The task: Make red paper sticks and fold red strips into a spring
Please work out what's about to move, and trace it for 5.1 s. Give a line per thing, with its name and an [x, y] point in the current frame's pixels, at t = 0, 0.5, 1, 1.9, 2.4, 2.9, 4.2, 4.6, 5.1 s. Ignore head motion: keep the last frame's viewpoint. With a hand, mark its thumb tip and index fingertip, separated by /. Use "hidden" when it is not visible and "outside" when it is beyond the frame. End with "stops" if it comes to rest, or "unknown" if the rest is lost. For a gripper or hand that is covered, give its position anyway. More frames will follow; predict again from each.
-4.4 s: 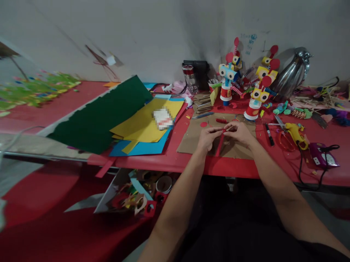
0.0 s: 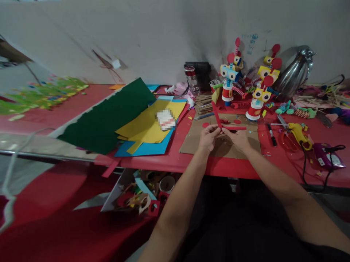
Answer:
right hand: [222, 129]/[221, 128] [223, 127]/[223, 126] [231, 123]/[230, 123] [225, 129]/[225, 130] [225, 130]/[222, 131] [228, 133]/[222, 133] [224, 131]/[221, 131] [223, 133]/[224, 135] [221, 130]/[220, 128]

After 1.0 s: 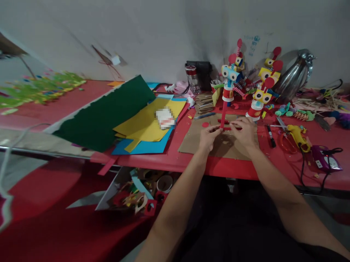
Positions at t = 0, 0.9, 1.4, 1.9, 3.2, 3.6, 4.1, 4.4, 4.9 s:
right hand: [231, 123]/[229, 123] [225, 130]/[225, 130] [225, 130]/[222, 131] [228, 133]/[221, 133] [224, 132]/[221, 131] [223, 134]/[224, 135] [221, 130]/[220, 128] [222, 129]/[221, 128] [223, 128]/[223, 126]

